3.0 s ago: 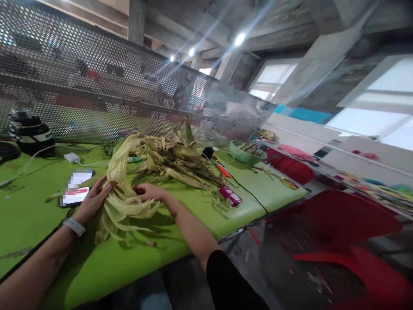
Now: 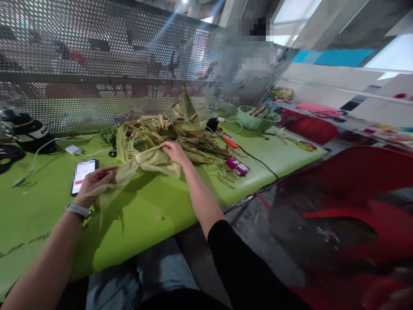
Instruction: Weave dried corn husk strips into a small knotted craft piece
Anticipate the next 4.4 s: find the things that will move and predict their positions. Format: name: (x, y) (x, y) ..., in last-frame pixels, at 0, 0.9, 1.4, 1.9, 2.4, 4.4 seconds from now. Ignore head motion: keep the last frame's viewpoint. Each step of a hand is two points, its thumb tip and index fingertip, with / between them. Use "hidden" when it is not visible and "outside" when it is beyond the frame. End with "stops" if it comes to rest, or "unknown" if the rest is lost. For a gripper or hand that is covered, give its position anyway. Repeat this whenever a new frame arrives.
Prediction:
pale green corn husk bunch: (139, 166) (142, 171) (142, 166) (139, 168) (138, 172) (155, 177)
left hand: (116, 175)/(117, 169) (133, 179)/(133, 175) (136, 179)/(140, 169) (141, 182)/(135, 181) (132, 185)/(139, 168) (137, 173)/(142, 179)
right hand: (162, 148)/(158, 148) (145, 172)/(153, 173) (144, 169)/(150, 171) (140, 173)/(148, 174) (143, 171)/(145, 175) (134, 183)/(134, 179)

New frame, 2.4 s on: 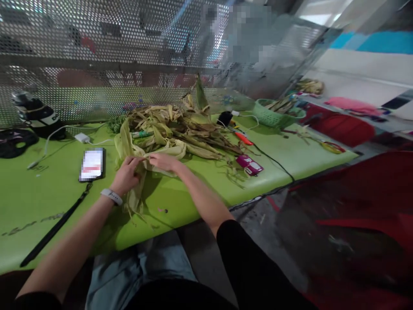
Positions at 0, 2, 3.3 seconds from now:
pale green corn husk bunch: (143, 162) (160, 168) (126, 155)
left hand: (137, 174)/(145, 158) (142, 163)/(147, 170) (129, 153)/(129, 157)
right hand: (148, 162)/(150, 165) (139, 173)/(139, 169) (138, 166)/(140, 167)

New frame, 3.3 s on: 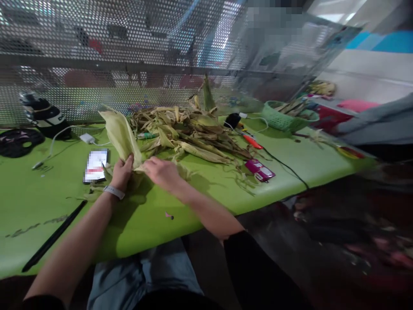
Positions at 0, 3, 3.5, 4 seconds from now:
pale green corn husk bunch: (130, 157) (139, 159) (149, 150) (144, 151)
left hand: (133, 155)/(133, 159) (132, 143)/(139, 149) (142, 154)/(136, 142) (147, 155)/(145, 154)
right hand: (142, 169)/(144, 170) (150, 160)/(152, 154) (154, 155)/(156, 157) (150, 163)/(154, 163)

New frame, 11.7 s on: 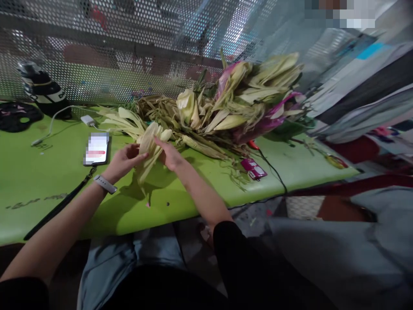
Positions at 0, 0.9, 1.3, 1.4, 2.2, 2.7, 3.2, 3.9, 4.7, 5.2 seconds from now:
pale green corn husk bunch: (150, 148) (143, 147) (147, 152) (148, 152) (147, 153) (142, 155) (142, 156) (142, 156) (141, 152) (140, 151)
right hand: (152, 137)/(146, 140) (147, 147)/(151, 144) (143, 151)/(144, 146) (143, 153)/(143, 147) (145, 156)/(145, 151) (143, 158)/(144, 153) (141, 161)/(142, 156) (142, 160)/(147, 161) (145, 158)/(147, 160) (147, 161)/(145, 160)

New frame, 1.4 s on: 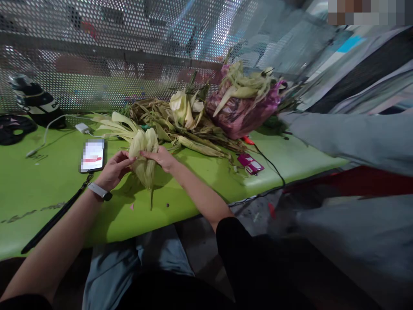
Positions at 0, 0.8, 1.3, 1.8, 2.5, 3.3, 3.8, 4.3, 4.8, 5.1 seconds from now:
pale green corn husk bunch: (145, 155) (144, 156) (138, 158) (139, 159) (138, 159) (138, 155) (137, 155) (139, 156) (101, 168) (130, 164)
pale corn husk strip: hidden hidden hidden hidden hidden hidden hidden hidden (182, 135) (174, 153)
left hand: (135, 160)/(129, 158) (138, 160)/(135, 156) (137, 160)/(134, 157) (139, 162)/(135, 157) (137, 165)/(136, 167) (135, 163)/(133, 168) (135, 164)/(135, 167) (120, 161)/(120, 167) (112, 161)/(122, 162) (137, 168)/(135, 168)
right hand: (139, 156)/(140, 151) (141, 159)/(141, 154) (140, 161)/(141, 156) (138, 165)/(139, 159) (139, 164)/(144, 164) (142, 161)/(144, 163) (144, 164)/(142, 163) (155, 145)/(156, 148) (180, 127)/(181, 128) (167, 152)/(167, 151)

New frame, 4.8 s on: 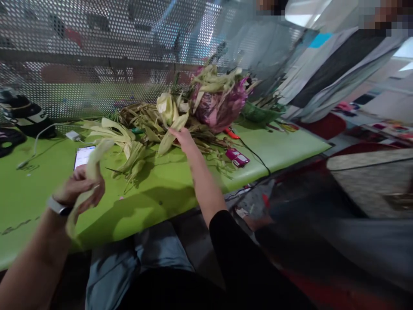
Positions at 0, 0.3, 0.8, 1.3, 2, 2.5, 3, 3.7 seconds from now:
pale green corn husk bunch: (92, 172) (122, 168) (146, 161) (137, 159) stops
pale corn husk strip: (170, 136) (163, 153) hidden hidden hidden hidden hidden hidden
left hand: (103, 166)/(113, 166) (128, 170)/(128, 170) (149, 165)/(145, 163) (134, 158)/(129, 160) (137, 164)/(135, 166) (137, 167)/(133, 172) (135, 167)/(133, 169) (133, 166)/(133, 171)
right hand: (168, 129)/(169, 130) (156, 153)/(157, 152) (144, 167)/(147, 157) (138, 158)/(144, 155) (133, 165)/(139, 164) (137, 167)/(142, 168) (139, 166)/(143, 168) (135, 163)/(144, 167)

